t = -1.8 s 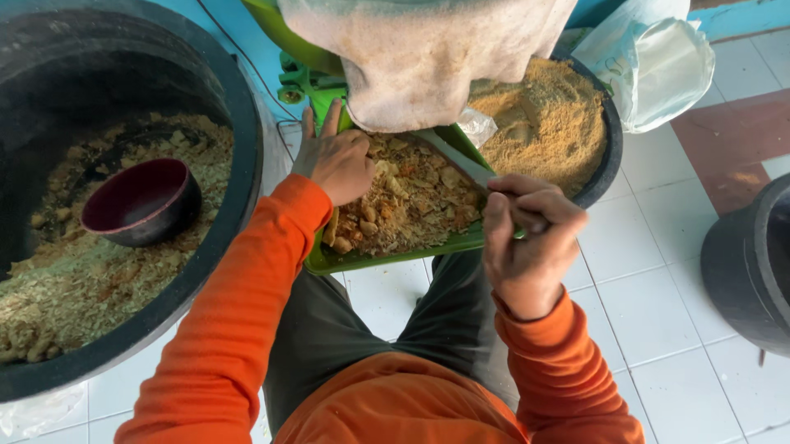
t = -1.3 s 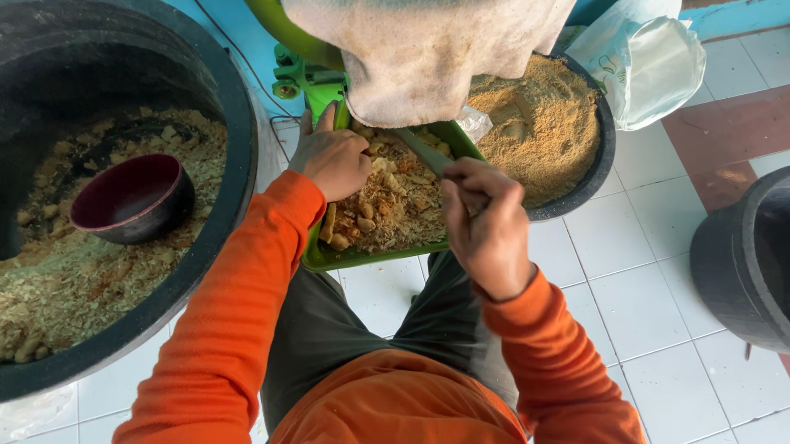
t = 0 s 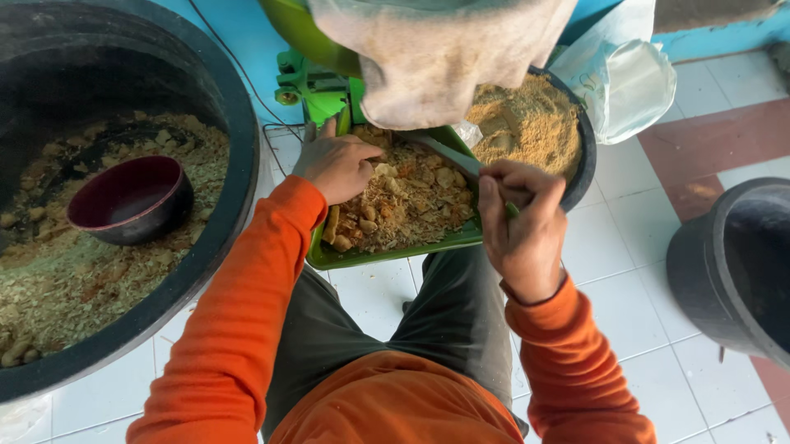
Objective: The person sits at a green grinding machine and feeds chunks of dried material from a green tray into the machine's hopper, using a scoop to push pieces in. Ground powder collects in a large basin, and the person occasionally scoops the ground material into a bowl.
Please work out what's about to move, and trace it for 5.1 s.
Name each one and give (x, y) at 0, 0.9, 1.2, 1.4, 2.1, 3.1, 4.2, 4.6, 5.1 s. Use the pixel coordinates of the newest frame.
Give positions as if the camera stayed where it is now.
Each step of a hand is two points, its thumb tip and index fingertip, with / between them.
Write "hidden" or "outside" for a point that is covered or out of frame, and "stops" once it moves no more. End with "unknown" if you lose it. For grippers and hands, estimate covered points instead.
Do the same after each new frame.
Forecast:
long wooden spatula: (464, 163) (438, 175) (429, 167) (445, 169) (470, 168) (433, 176) (503, 201) (489, 213) (444, 197)
left hand: (364, 164)/(379, 155) (364, 169)/(387, 160) (360, 167)/(384, 157) (361, 170)/(386, 159) (364, 169)/(389, 160) (359, 171)/(385, 160) (349, 186)/(371, 174) (349, 178)/(371, 166) (348, 187)/(359, 173)
right hand: (496, 190)/(531, 184) (466, 208)/(491, 207) (458, 201)/(483, 199) (476, 197)/(501, 197) (512, 183)/(541, 178) (462, 201)/(484, 198) (480, 235)/(512, 231) (482, 241)/(513, 231) (459, 230)/(481, 228)

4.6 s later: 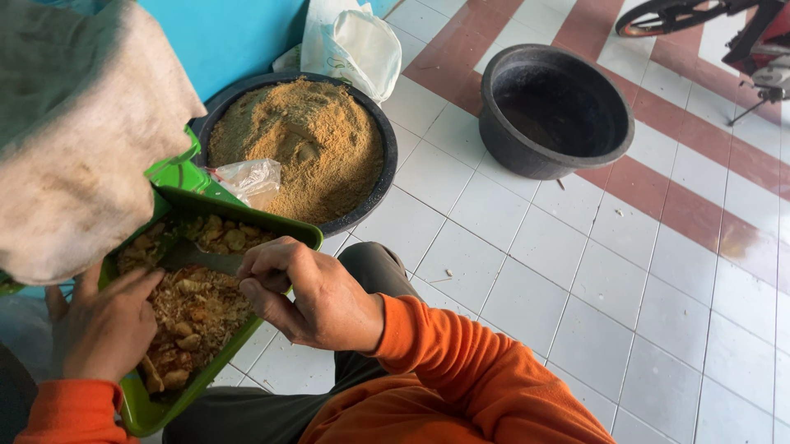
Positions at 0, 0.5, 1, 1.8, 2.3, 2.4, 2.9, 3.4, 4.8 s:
long wooden spatula: (223, 263) (195, 272) (165, 275) (202, 253) (174, 291) (171, 284) (168, 283) (196, 253) (168, 295)
left hand: (145, 301)/(161, 272) (149, 310)/(150, 289) (139, 307)/(150, 291) (147, 302)/(152, 284) (145, 309)/(150, 290) (146, 307)/(151, 288) (146, 314)/(152, 293) (146, 308)/(152, 286) (149, 306)/(158, 291)
right hand: (244, 287)/(255, 262) (238, 284)/(248, 270) (205, 303)/(213, 290) (253, 250)/(267, 234) (226, 304)/(243, 289) (222, 302)/(234, 284) (215, 308)/(227, 289) (239, 263)/(251, 253) (212, 311)/(228, 297)

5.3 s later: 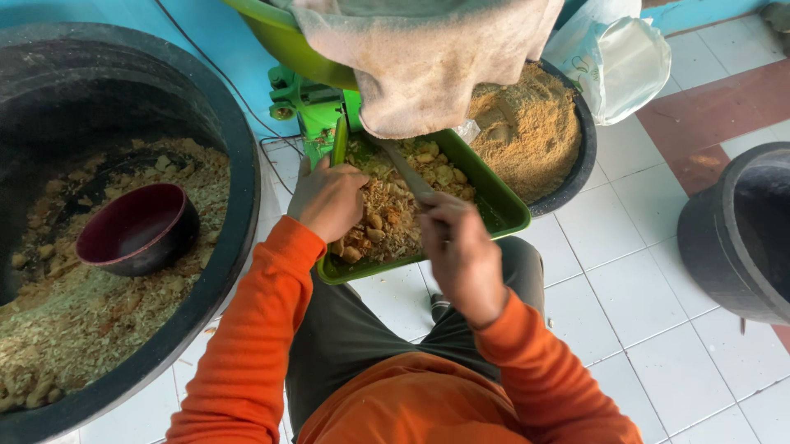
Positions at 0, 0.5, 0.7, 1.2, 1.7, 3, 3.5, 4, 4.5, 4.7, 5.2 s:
long wooden spatula: (413, 180) (458, 169) (443, 180) (435, 186) (521, 188) (474, 189) (409, 184) (431, 183) (448, 187) (474, 194) (467, 186)
left hand: (354, 194)/(365, 179) (368, 191)/(375, 174) (365, 193)/(374, 176) (366, 193)/(375, 176) (368, 190)/(372, 176) (373, 185)/(368, 181) (375, 190)/(365, 191) stops
right hand: (423, 220)/(442, 216) (487, 198)/(504, 190) (466, 216)/(486, 215) (463, 220)/(482, 220) (597, 217)/(631, 218) (510, 224)/(537, 224) (427, 229)/(443, 222) (449, 218)/(456, 208) (484, 231)/(488, 215) (512, 240)/(515, 224) (500, 228)/(506, 211)

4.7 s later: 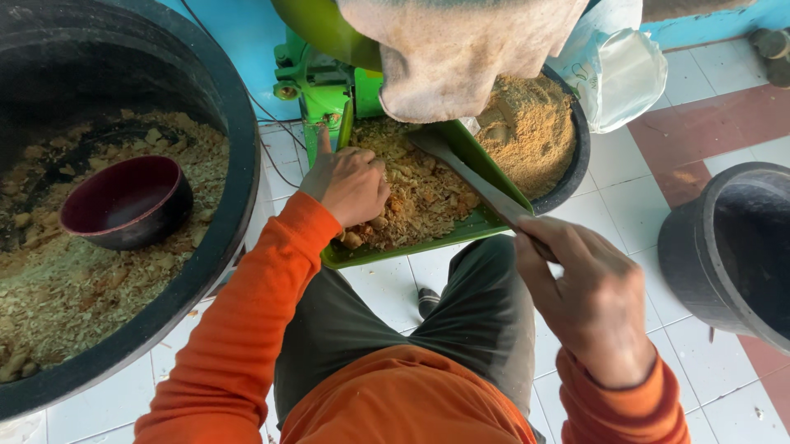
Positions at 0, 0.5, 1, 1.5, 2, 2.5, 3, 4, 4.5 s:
long wooden spatula: (484, 190) (475, 181) (523, 179) (487, 181) (455, 174) (433, 161) (440, 178) (466, 187) (436, 200)
left hand: (380, 183)/(370, 178) (380, 183)/(369, 178) (378, 186)/(370, 183) (379, 182)/(369, 178) (374, 182)/(365, 183) (376, 185)/(371, 178) (375, 199)/(376, 184) (377, 205)/(377, 185) (378, 208)/(375, 191)
right hand: (519, 238)/(524, 222) (506, 226)/(514, 209) (602, 222)/(606, 208) (514, 209)/(521, 196) (466, 205)/(471, 190) (441, 188)/(445, 176) (463, 212)/(462, 196) (525, 235)/(523, 218) (472, 235)/(470, 217)

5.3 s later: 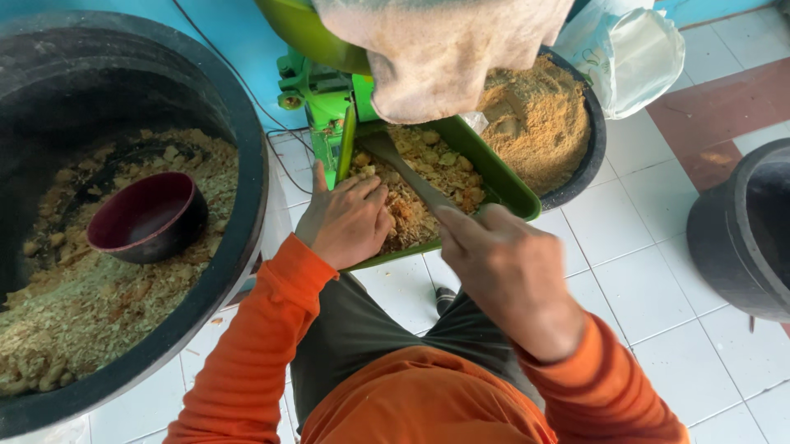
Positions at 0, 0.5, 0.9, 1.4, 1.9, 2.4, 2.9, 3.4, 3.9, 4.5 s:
long wooden spatula: (422, 187) (457, 185) (431, 196) (431, 157) (447, 174) (449, 163) (475, 162) (438, 150) (484, 161) (452, 152)
right hand: (449, 228)/(446, 209) (504, 226)/(500, 206) (461, 227)/(456, 208) (443, 180)/(439, 163) (475, 203)/(473, 187) (464, 192)/(465, 178) (528, 198)/(520, 182) (449, 174)/(448, 157) (518, 183)/(518, 165) (466, 179)/(468, 163)

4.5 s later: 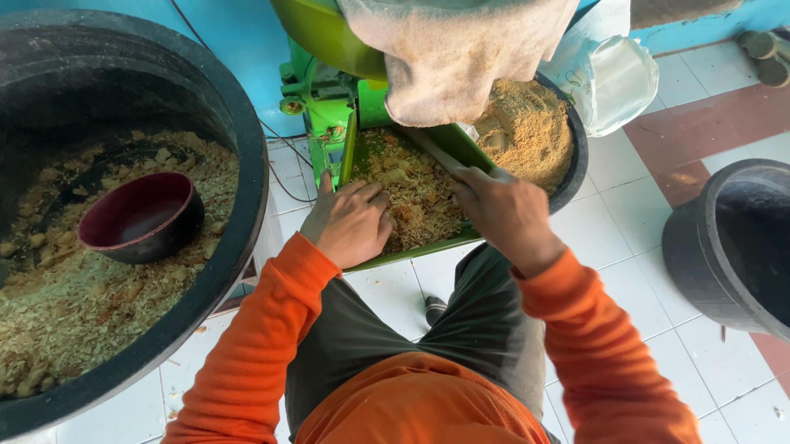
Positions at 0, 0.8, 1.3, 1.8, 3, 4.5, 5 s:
long wooden spatula: (448, 162) (468, 184) (426, 174) (480, 184) (449, 171) (462, 178) (462, 176)
right hand: (461, 188)/(463, 172) (495, 210)/(494, 194) (432, 202)/(436, 189) (549, 229)/(545, 210) (468, 197)/(465, 184) (480, 208)/(483, 191) (498, 210)/(496, 200)

